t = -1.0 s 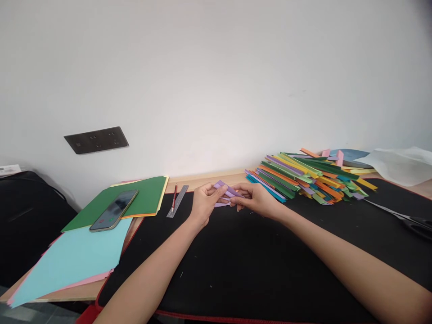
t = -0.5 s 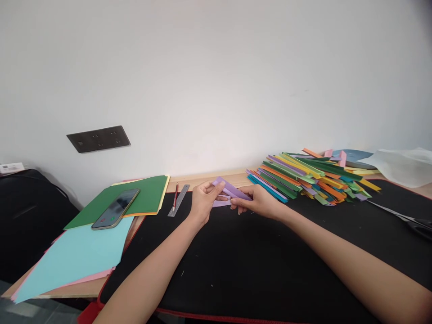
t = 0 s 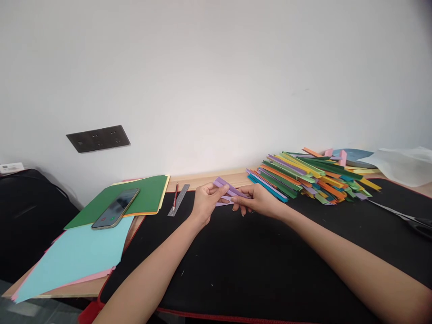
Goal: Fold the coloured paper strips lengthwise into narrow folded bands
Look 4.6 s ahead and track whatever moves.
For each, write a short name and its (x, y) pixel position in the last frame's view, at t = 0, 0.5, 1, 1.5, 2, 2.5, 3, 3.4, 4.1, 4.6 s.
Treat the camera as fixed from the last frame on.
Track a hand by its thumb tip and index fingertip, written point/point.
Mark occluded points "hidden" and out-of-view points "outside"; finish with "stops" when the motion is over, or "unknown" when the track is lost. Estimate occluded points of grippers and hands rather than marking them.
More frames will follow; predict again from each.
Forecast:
left hand: (229, 187)/(230, 189) (230, 186)/(230, 190) (228, 185)/(229, 188) (223, 183)/(226, 186) (223, 181)/(225, 185) (224, 183)/(226, 186) (226, 184)/(229, 187) (225, 183)/(227, 186) (229, 190)/(223, 185) (233, 199)/(231, 200)

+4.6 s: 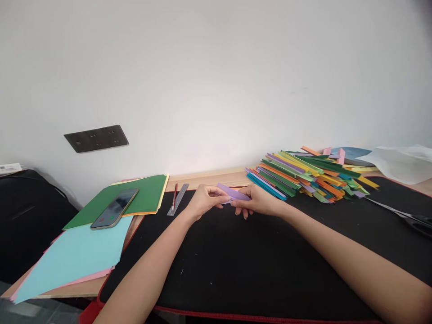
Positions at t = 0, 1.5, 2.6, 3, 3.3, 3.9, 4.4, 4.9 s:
left hand: (231, 198)/(230, 199) (231, 189)/(229, 193) (224, 184)/(223, 188) (227, 187)/(225, 190) stops
right hand: (231, 204)/(236, 210) (230, 197)/(233, 204) (230, 201)/(235, 208) (230, 199)/(233, 207) (230, 199)/(233, 206) (230, 197)/(232, 205) (230, 197)/(233, 205) (228, 198)/(229, 204)

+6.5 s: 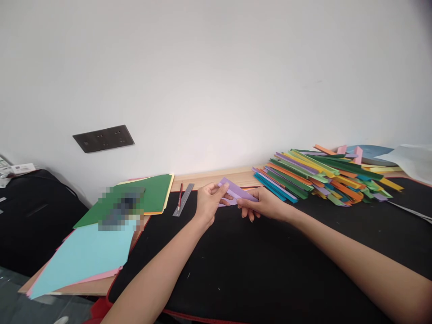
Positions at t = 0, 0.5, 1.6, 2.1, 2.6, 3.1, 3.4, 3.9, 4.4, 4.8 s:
left hand: (230, 184)/(229, 189) (230, 184)/(229, 188) (235, 188)/(236, 190) (235, 188)/(236, 191) (236, 188)/(237, 192) (235, 188)/(237, 193) (234, 187)/(237, 192) (236, 189)/(238, 193) stops

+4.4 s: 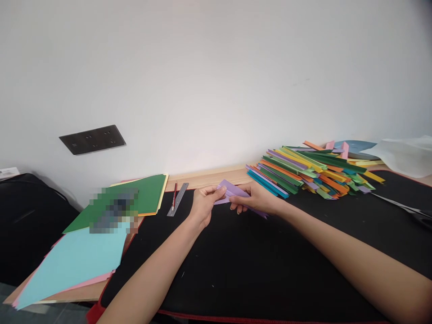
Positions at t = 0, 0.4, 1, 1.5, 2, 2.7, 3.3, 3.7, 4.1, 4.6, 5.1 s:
purple paper strip: (237, 192) (236, 191) (236, 190) (234, 188) (230, 187) (224, 184) (221, 181) stops
left hand: (228, 189)/(228, 192) (229, 189)/(228, 194) (232, 190)/(232, 195) (226, 185)/(226, 191) (220, 182)/(220, 189) (222, 182)/(228, 187) (221, 180)/(225, 186) (221, 181)/(226, 185) (220, 181)/(222, 187) stops
right hand: (229, 200)/(231, 204) (229, 197)/(231, 201) (229, 197)/(230, 202) (231, 197)/(232, 203) (231, 198)/(233, 203) (232, 197)/(233, 201) (233, 196)/(233, 203) (232, 192)/(232, 198) stops

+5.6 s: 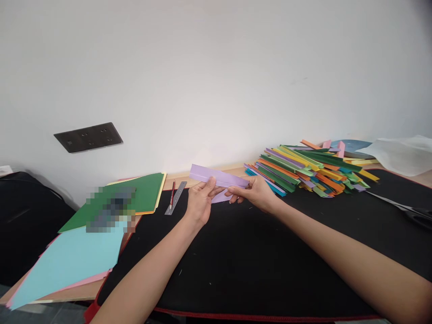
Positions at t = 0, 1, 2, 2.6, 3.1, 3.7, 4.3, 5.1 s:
purple paper strip: (217, 177) (218, 178) (212, 177) (211, 178) (211, 179) (211, 180) (209, 179) (237, 191)
left hand: (217, 179)/(219, 184) (217, 179)/(217, 183) (221, 181)/(223, 182) (223, 183)/(225, 185) (223, 183)/(226, 185) (224, 183)/(226, 185) (221, 182)/(222, 182) (237, 197)/(235, 207)
right hand: (229, 191)/(226, 193) (227, 191)/(226, 196) (229, 188)/(227, 190) (228, 190)/(228, 195) (228, 190)/(227, 194) (227, 191)/(227, 195) (230, 188)/(231, 195) (230, 191)/(230, 180)

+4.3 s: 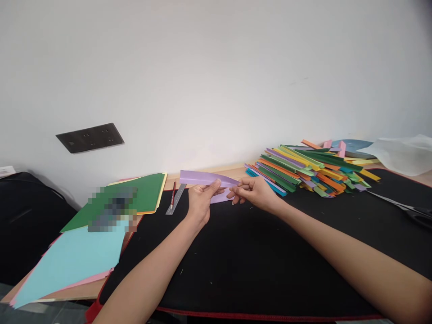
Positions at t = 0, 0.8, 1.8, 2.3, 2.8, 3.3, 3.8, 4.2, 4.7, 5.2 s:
purple paper strip: (209, 179) (237, 191) (223, 192) (225, 188) (225, 188) (226, 195) (232, 190) stops
left hand: (221, 182)/(222, 182) (237, 197)/(235, 206) (229, 192)/(229, 197) (215, 183)/(214, 189) (215, 183)/(213, 189) (226, 189)/(224, 193) (225, 189)/(225, 179) (224, 186)/(224, 181) stops
right hand: (230, 188)/(232, 195) (230, 191)/(230, 180) (231, 193)/(228, 196) (240, 182)/(239, 186) (249, 171)/(248, 172) (233, 193)/(233, 192) (236, 188)/(231, 186) (230, 197)/(229, 190) (230, 203)/(231, 190) (229, 199)/(229, 184)

